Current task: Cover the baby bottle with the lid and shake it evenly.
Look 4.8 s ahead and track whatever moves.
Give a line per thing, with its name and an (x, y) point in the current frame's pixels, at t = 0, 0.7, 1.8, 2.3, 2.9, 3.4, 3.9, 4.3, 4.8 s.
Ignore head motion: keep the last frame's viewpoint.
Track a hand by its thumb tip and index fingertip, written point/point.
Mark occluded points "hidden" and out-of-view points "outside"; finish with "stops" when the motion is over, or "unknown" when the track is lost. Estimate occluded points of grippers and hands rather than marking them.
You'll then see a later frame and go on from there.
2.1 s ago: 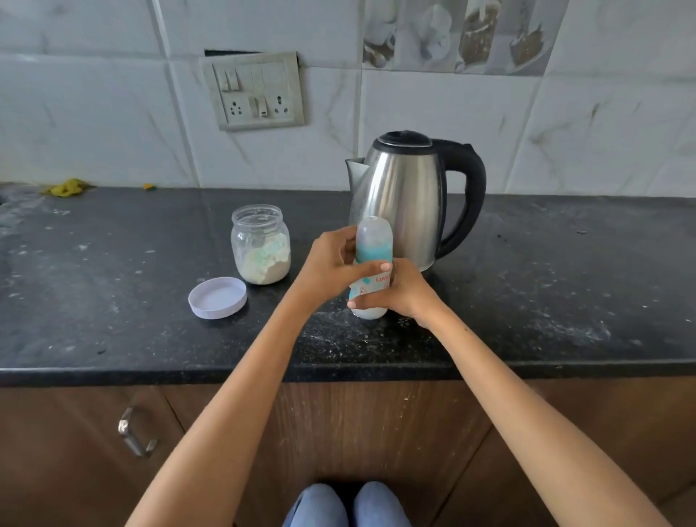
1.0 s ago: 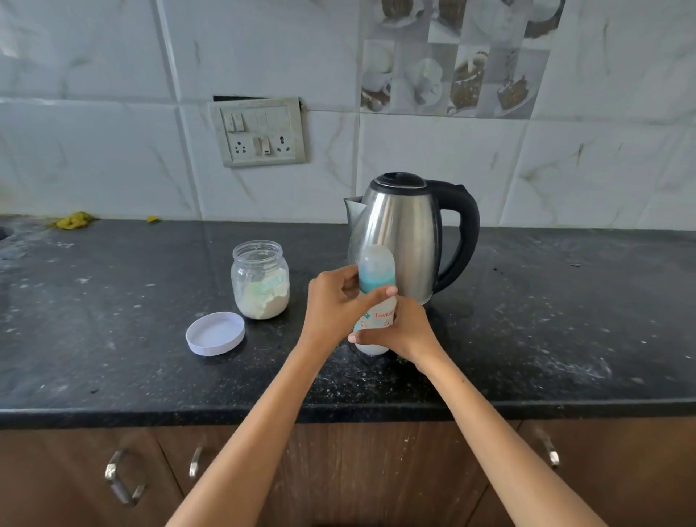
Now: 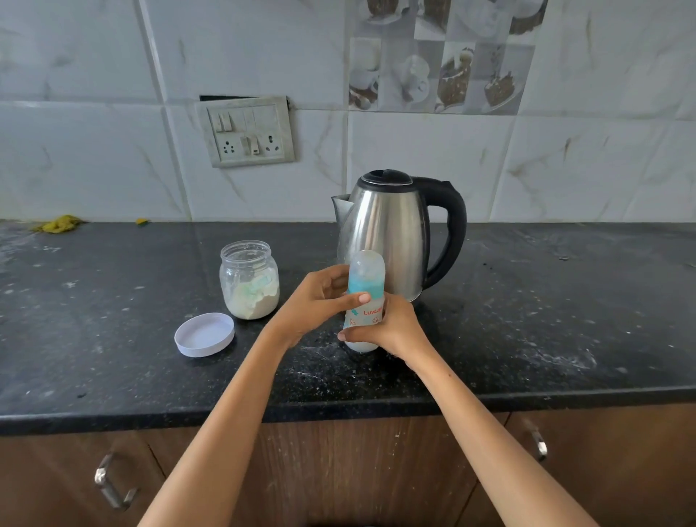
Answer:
printed baby bottle: (363, 322) (363, 322) (361, 330) (359, 329) (357, 329) (365, 327) (357, 329) (355, 328) (378, 305)
clear baby bottle cap with teal ring: (367, 275) (367, 277) (365, 276) (364, 267) (359, 282) (360, 283) (361, 284) (358, 281) (412, 260)
left hand: (365, 299)/(365, 271) (349, 302)/(345, 271) (391, 309)/(392, 291) (400, 244)/(376, 270) (384, 264)/(383, 255) (378, 235)/(380, 276) (366, 235)/(388, 243) (330, 339)/(334, 309) (340, 350)/(342, 322)
right hand: (337, 332)/(356, 297) (341, 336)/(353, 301) (344, 350)/(348, 307) (343, 326)/(352, 318) (330, 346)/(344, 313) (339, 342)/(350, 322) (324, 339)/(356, 278) (333, 332)/(364, 246) (388, 277)/(423, 233)

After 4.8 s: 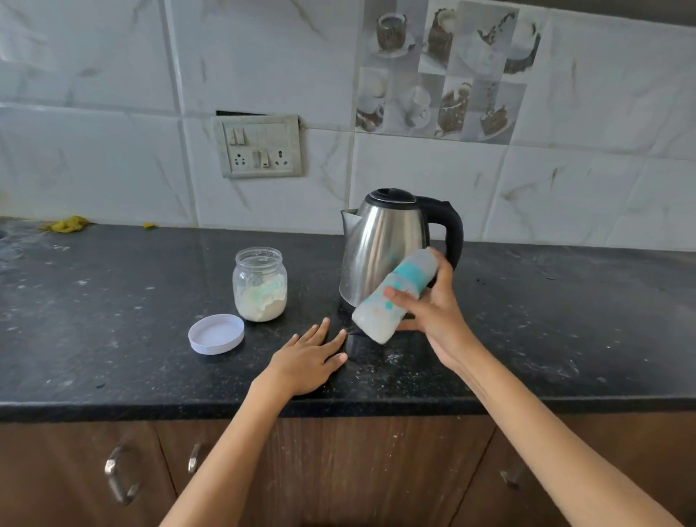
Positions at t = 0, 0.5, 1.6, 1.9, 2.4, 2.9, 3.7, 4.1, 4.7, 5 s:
printed baby bottle: (383, 311) (403, 292) (383, 319) (393, 304) (389, 316) (392, 299) (385, 301) (382, 308) (370, 328) (389, 297)
clear baby bottle cap with teal ring: (415, 271) (445, 262) (413, 279) (432, 272) (420, 276) (432, 267) (420, 266) (412, 269) (392, 281) (429, 268)
right hand: (394, 285)/(425, 247) (397, 286)/(443, 245) (386, 296)/(428, 253) (389, 297)/(431, 256) (392, 296)/(431, 254) (388, 295)/(430, 251) (380, 295)/(420, 248) (379, 294)/(417, 246) (369, 303)/(403, 251) (383, 294)/(422, 253)

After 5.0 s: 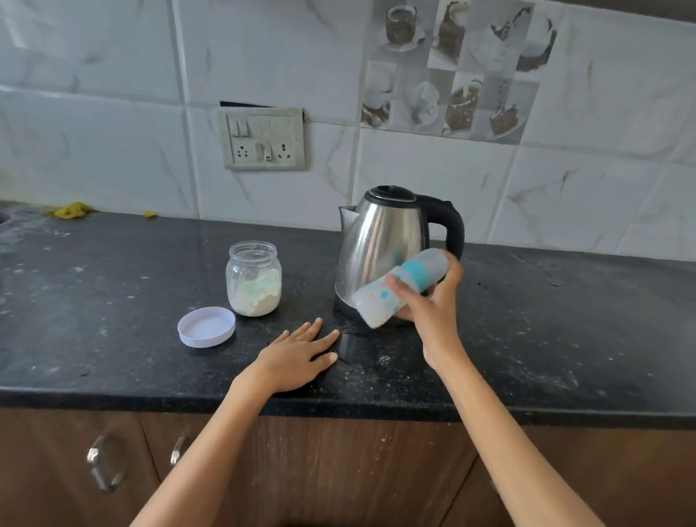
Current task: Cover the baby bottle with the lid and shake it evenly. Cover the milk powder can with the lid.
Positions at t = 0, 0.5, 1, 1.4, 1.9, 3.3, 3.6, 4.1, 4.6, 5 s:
printed baby bottle: (383, 298) (363, 303) (371, 309) (364, 334) (368, 331) (342, 316) stops
clear baby bottle cap with teal ring: (424, 269) (397, 264) (393, 265) (386, 288) (378, 288) stops
round lavender jar lid: (207, 326) (207, 326) (207, 326) (207, 326) (207, 326) (242, 300) (265, 274) (251, 246) (236, 255) (238, 253)
left hand: (334, 352)/(340, 327) (336, 354)/(339, 328) (335, 352)/(339, 326) (335, 352)/(339, 326) (335, 352)/(338, 326) (246, 283)/(243, 302) (243, 271)/(240, 286) (275, 277)/(240, 258) (263, 285)/(232, 264) (262, 286)/(231, 269)
right hand: (377, 294)/(419, 253) (364, 285)/(405, 240) (362, 293)/(400, 241) (357, 317)/(389, 263) (352, 338)/(391, 268) (224, 323)/(255, 280) (242, 290)/(268, 244) (232, 259)/(248, 232) (200, 247)/(258, 248) (212, 262)/(256, 254)

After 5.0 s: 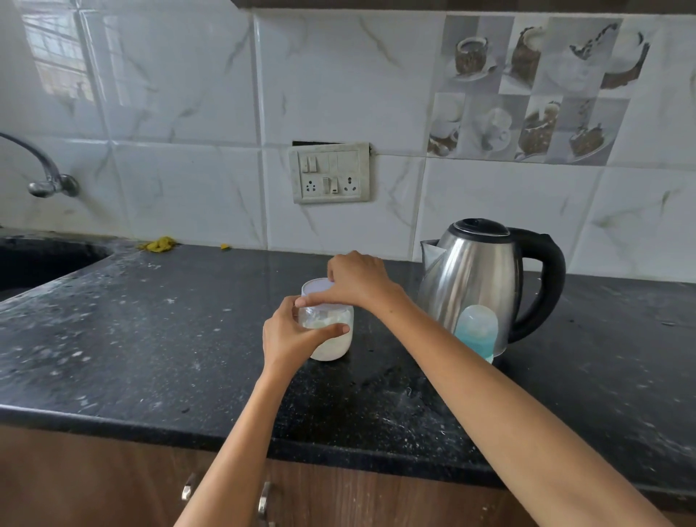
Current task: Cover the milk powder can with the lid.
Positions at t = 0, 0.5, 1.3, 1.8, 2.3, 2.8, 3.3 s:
printed baby bottle: (475, 378) (475, 378) (475, 378) (475, 378) (446, 372) (387, 329) (381, 325)
clear baby bottle cap with teal ring: (476, 330) (476, 330) (476, 330) (476, 330) (439, 321) (380, 289) (376, 286)
round lavender jar lid: (322, 290) (321, 291) (294, 286) stops
clear jar of milk powder: (326, 325) (327, 325) (297, 320) stops
left hand: (345, 324)/(313, 305) (346, 325)/(308, 300) (315, 324)/(288, 300) (402, 372)/(399, 350) (422, 375)/(415, 339) (373, 338)/(368, 310) (363, 345)/(362, 310)
right hand: (299, 300)/(340, 291) (304, 301)/(342, 293) (273, 293)/(303, 275) (432, 380)/(459, 375) (425, 374)/(443, 351) (369, 330)/(389, 325) (369, 332)/(387, 320)

